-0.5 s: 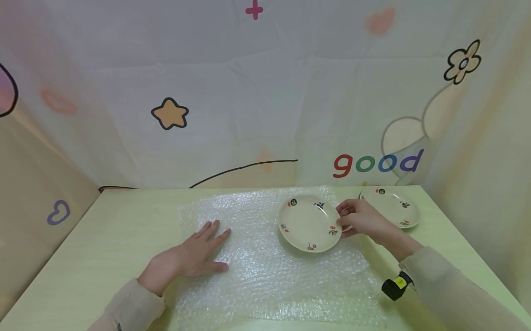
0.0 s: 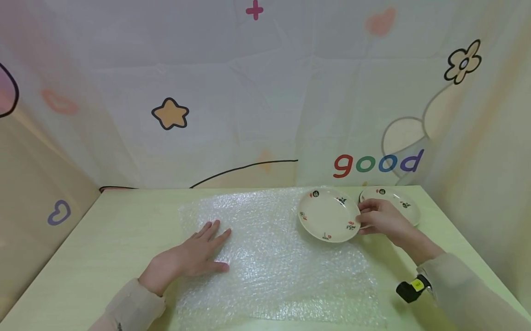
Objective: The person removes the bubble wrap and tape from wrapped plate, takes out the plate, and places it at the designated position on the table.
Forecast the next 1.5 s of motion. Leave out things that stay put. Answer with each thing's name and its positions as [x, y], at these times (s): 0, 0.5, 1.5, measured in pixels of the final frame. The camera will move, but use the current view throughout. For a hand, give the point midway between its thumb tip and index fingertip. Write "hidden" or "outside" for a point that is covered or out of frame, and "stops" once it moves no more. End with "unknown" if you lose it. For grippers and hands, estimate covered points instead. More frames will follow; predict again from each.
cream plate with cartoon prints: [329, 214] [354, 205] [389, 200]
right hand: [352, 210] [375, 206] [408, 209]

